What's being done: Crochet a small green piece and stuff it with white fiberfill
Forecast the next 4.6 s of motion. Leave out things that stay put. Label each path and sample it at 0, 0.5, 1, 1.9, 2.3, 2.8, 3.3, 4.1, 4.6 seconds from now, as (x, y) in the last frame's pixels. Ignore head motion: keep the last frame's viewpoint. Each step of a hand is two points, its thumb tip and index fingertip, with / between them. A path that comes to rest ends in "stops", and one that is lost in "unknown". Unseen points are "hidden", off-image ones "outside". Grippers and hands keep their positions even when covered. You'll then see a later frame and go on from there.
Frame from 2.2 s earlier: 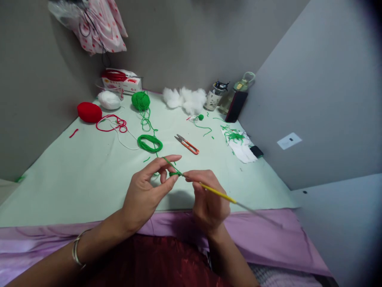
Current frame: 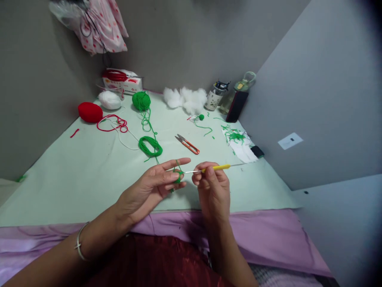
yellow-handled crochet hook: (215, 168) (217, 169) (224, 174) (195, 205) (217, 173) (220, 183) (215, 173) (216, 169) (210, 201)
left hand: (185, 173)/(190, 160) (183, 173)/(187, 159) (181, 175)/(184, 159) (186, 170)/(188, 157) (184, 172)/(187, 158) (182, 175)/(183, 157) (186, 174)/(187, 155) (184, 174)/(187, 159) (182, 174)/(181, 156)
right hand: (208, 165)/(200, 168) (204, 167)/(196, 169) (206, 172)/(196, 172) (185, 183)/(180, 173) (197, 169)/(190, 168) (197, 178)/(187, 174) (198, 169)/(190, 170) (202, 166)/(195, 167) (189, 184)/(179, 176)

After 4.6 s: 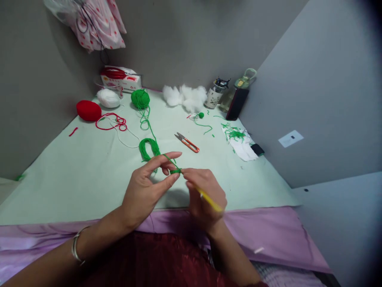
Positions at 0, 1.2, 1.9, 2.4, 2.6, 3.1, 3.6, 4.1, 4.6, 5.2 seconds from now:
yellow-handled crochet hook: (209, 199) (217, 167) (224, 180) (201, 200) (221, 171) (219, 166) (218, 186) (191, 197) (216, 171) (227, 171)
small green crochet piece: (176, 171) (182, 174) (176, 170) (180, 180) (179, 171) (178, 174) (178, 171) (178, 175) (179, 180) (179, 178)
coil of green yarn: (150, 151) (151, 154) (151, 155) (151, 157) (151, 157) (151, 157) (153, 160) stops
left hand: (181, 173)/(181, 154) (182, 173)/(186, 158) (180, 169)/(183, 156) (184, 171)/(189, 161) (181, 168)/(183, 154) (181, 172)/(184, 156) (180, 168)/(184, 155) (181, 169)/(181, 150) (179, 177)/(189, 161) (182, 173)/(186, 166)
right hand: (188, 182)/(178, 174) (201, 166)/(193, 167) (202, 174)/(192, 170) (187, 180)/(182, 171) (203, 167)/(195, 167) (203, 166)/(194, 167) (197, 176)/(188, 171) (181, 177)/(174, 167) (201, 170)/(191, 172) (209, 166)/(201, 165)

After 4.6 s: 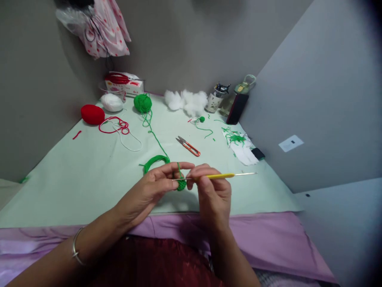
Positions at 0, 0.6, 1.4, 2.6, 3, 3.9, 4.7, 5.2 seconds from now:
yellow-handled crochet hook: (218, 176) (228, 176) (227, 187) (221, 171) (218, 204) (212, 200) (223, 185) (225, 193)
small green crochet piece: (181, 184) (181, 183) (179, 181) (184, 180) (179, 177) (183, 178) (177, 178) (181, 176)
coil of green yarn: (156, 167) (156, 167) (156, 167) (156, 167) (156, 167) (161, 171) (163, 181) hidden
left hand: (181, 181)/(191, 166) (184, 178)/(187, 170) (183, 176)/(182, 175) (187, 179)/(188, 158) (185, 178)/(183, 154) (185, 172)/(189, 162) (181, 178)/(184, 160) (184, 174)/(187, 161)
right hand: (203, 175)/(193, 177) (211, 171)/(203, 169) (204, 179)/(197, 177) (209, 169)/(200, 172) (194, 188)/(185, 180) (194, 183)/(188, 176) (201, 181)/(191, 177) (201, 183)/(193, 177)

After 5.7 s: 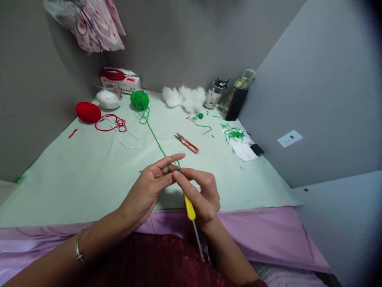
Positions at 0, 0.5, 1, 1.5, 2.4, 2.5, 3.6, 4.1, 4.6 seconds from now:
yellow-handled crochet hook: (189, 206) (219, 172) (215, 195) (216, 177) (215, 179) (217, 180) (345, 174) (288, 163) (271, 189)
small green crochet piece: (181, 174) (184, 176) (177, 175) (183, 177) (186, 180) (187, 181) (374, 190) (263, 172) (215, 201)
coil of green yarn: hidden hidden (160, 178) (162, 195) (161, 198) (161, 198) (147, 203) (127, 189) (127, 189)
left hand: (184, 169)/(185, 155) (185, 173)/(189, 160) (182, 177)/(186, 161) (186, 177)/(189, 159) (188, 181)/(195, 166) (192, 183)/(196, 166) unknown
right hand: (183, 182)/(177, 174) (200, 169)/(193, 168) (192, 184)/(182, 176) (197, 171)/(189, 171) (197, 173)/(190, 173) (196, 173)/(189, 172) (371, 179)/(363, 174) (286, 158)/(268, 157) (238, 181)/(223, 185)

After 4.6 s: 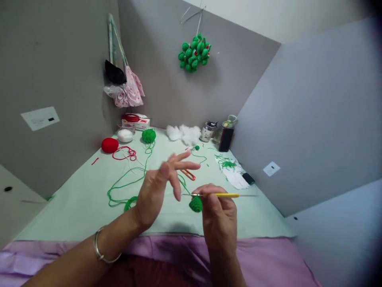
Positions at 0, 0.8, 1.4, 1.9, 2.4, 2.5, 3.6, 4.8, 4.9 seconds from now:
yellow-handled crochet hook: (224, 195) (213, 190) (188, 226) (200, 211) (204, 196) (206, 190) (210, 191) (208, 210) (214, 200)
small green crochet piece: (196, 204) (182, 195) (181, 193) (177, 191) (179, 196) (179, 195) (177, 195) (176, 191) (175, 191)
left hand: (168, 159)/(186, 203) (185, 194)/(187, 176) (183, 193)/(183, 177) (183, 191)/(181, 173) (183, 194)/(186, 180) (182, 194)/(185, 180) (179, 194)/(183, 179) (179, 189)/(182, 180) (178, 188)/(180, 177)
right hand: (209, 191)/(201, 194) (204, 187)/(197, 189) (182, 206)/(176, 195) (183, 199)/(178, 189) (190, 190)/(184, 189) (196, 189)/(189, 189) (200, 189)/(193, 190) (191, 200)/(186, 193) (199, 195)/(192, 192)

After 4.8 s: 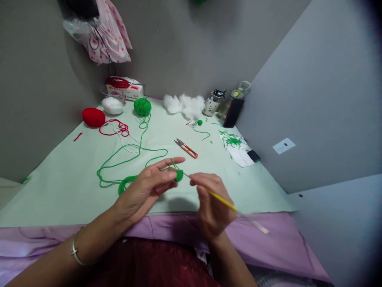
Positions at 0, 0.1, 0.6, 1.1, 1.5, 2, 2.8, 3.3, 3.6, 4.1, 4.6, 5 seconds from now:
yellow-handled crochet hook: (221, 199) (229, 187) (199, 204) (224, 178) (220, 175) (194, 210) (227, 182) (220, 174) (196, 211) (216, 189) (214, 179) (214, 180)
small green crochet piece: (177, 175) (177, 174) (177, 176) (176, 177) (183, 180) (177, 181) (177, 172) (180, 180) (177, 180) (185, 180) stops
left hand: (182, 173)/(185, 160) (180, 171)/(182, 157) (186, 174)/(188, 161) (179, 175)/(187, 162) (187, 180)/(189, 163) (186, 182)/(185, 158) (181, 171)/(186, 162) (183, 178)/(187, 164) (185, 180)/(183, 157) (188, 179)/(189, 161) (188, 179)/(190, 161) (188, 183)/(182, 152)
right hand: (197, 185)/(191, 177) (207, 179)/(199, 177) (184, 185)/(180, 175) (211, 174)/(203, 175) (208, 173)/(200, 174) (186, 188)/(177, 181) (206, 176)/(199, 173) (208, 173)/(198, 175) (185, 190)/(176, 182) (193, 181)/(186, 176) (197, 174)/(190, 174) (198, 176)/(189, 174)

